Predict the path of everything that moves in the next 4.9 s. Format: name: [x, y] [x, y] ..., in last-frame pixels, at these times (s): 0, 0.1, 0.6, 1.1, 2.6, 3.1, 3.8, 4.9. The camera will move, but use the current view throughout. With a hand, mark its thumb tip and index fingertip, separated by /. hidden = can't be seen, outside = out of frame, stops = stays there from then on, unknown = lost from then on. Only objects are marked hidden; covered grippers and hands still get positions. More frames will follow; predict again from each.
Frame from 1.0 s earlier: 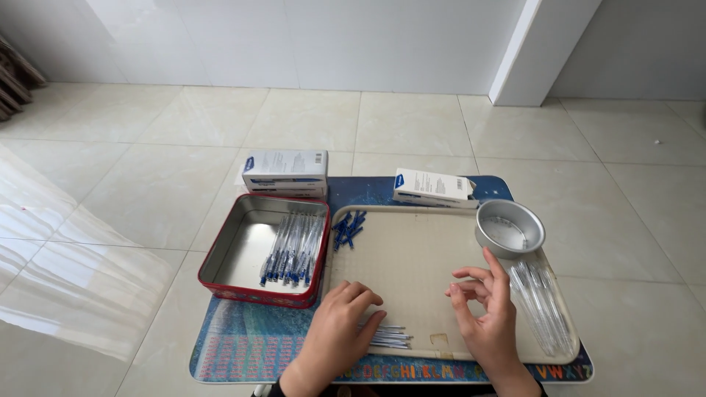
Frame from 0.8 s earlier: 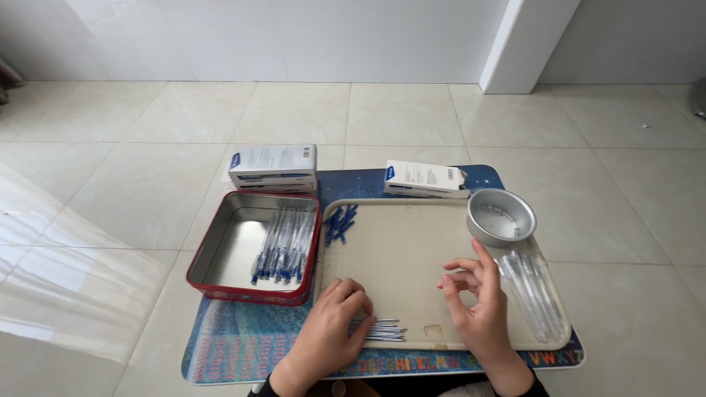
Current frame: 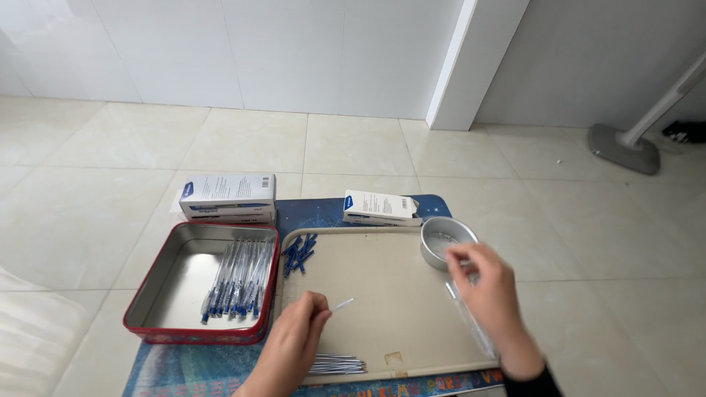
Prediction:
thin pen ink refill: [332, 309] [330, 306] [318, 304] [316, 296] [396, 372] [391, 365] [358, 331] hidden
small metal spring: hidden hidden hidden hidden [405, 355] [398, 349] [372, 327] hidden
clear plastic pen barrel: hidden hidden hidden hidden hidden hidden [422, 338] [427, 320]
left hand: [325, 314]/[324, 321] [323, 314]/[320, 317] [313, 314]/[308, 318] [314, 306]/[318, 311] [400, 380]/[398, 383] [391, 374]/[391, 377] [349, 332]/[352, 331] [315, 279]/[319, 268]
right hand: [450, 259]/[445, 256] [449, 241]/[445, 241] [442, 239]/[441, 235] [449, 227]/[444, 227] [404, 352]/[397, 352] [461, 310]/[469, 313] [421, 349]/[418, 335] [421, 324]/[422, 317]

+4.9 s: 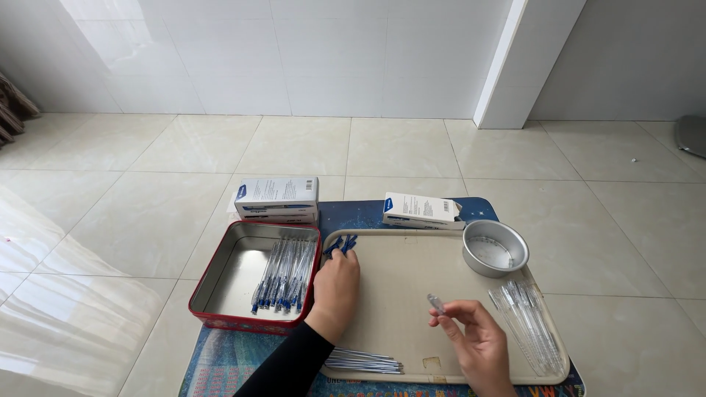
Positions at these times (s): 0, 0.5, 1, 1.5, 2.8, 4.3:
clear plastic pen barrel: [447, 316] [436, 317] [435, 323] [432, 325] [274, 260] hidden
blue pen clicker cap: hidden [382, 289] [394, 304] [404, 306] hidden hidden
left hand: [343, 273]/[347, 263] [366, 289]/[377, 287] [380, 296]/[380, 309] [399, 297]/[402, 277] [271, 280]/[265, 284] [351, 342]/[347, 344]
right hand: [440, 320]/[441, 313] [427, 320]/[426, 313] [424, 325]/[421, 317] [424, 328]/[420, 316] [438, 316]/[454, 276] [488, 245]/[481, 247]

